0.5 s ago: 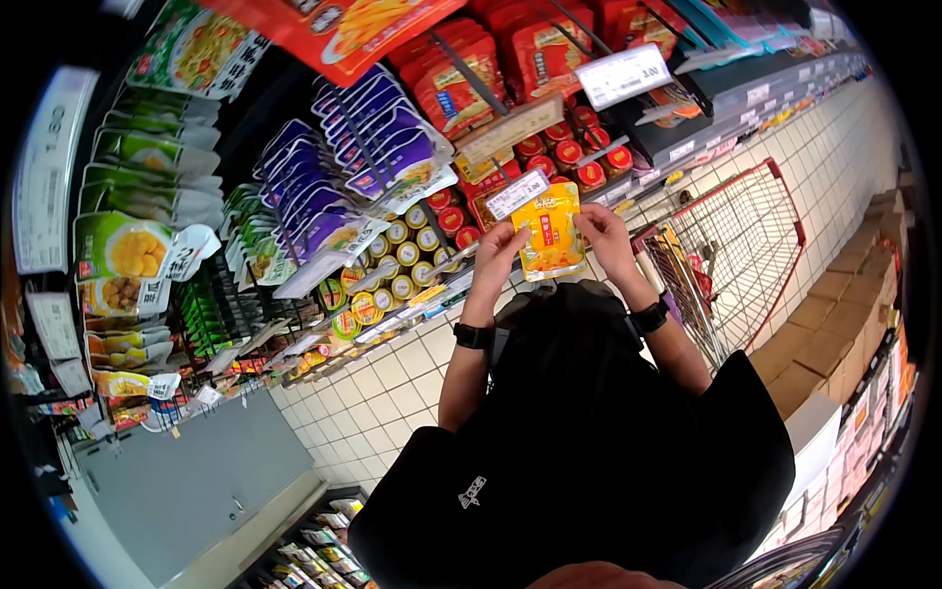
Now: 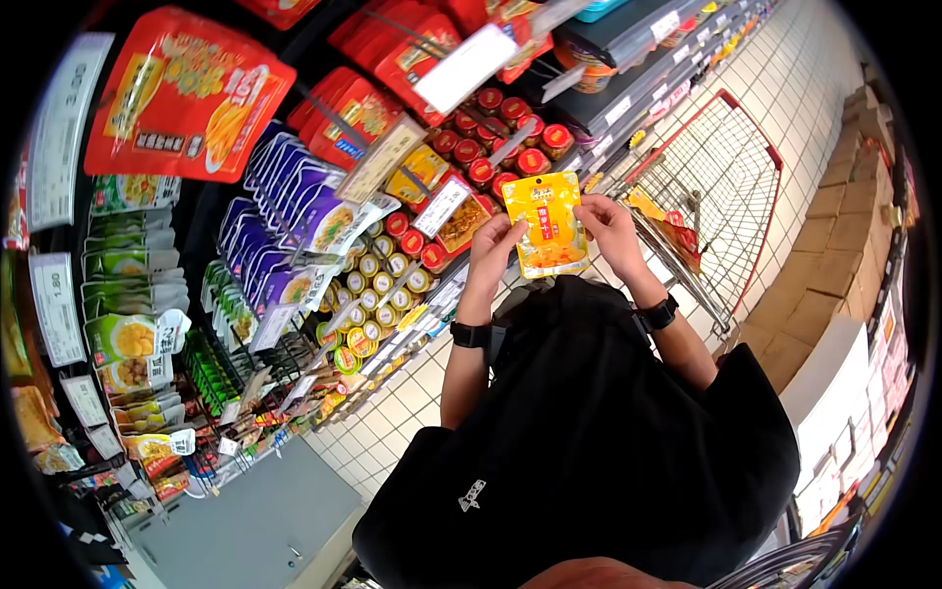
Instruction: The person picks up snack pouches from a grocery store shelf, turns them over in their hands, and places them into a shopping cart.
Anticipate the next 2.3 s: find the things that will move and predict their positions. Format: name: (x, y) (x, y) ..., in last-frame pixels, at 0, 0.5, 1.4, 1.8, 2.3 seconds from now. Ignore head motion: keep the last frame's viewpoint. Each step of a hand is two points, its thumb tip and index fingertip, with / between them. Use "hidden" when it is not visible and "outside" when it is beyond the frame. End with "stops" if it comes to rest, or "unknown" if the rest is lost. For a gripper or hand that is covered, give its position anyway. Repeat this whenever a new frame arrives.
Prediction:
yellow snack pouch: (546, 224) (639, 237) (744, 305) (751, 310) (749, 316)
left hand: (525, 224)/(527, 224) (623, 230)/(623, 229) (743, 311)/(747, 285) (747, 304)/(750, 270) (747, 305)/(742, 294)
right hand: (577, 211)/(574, 209) (672, 232)/(666, 228) (773, 307)/(750, 279) (769, 309)/(753, 291) (760, 319)/(749, 307)

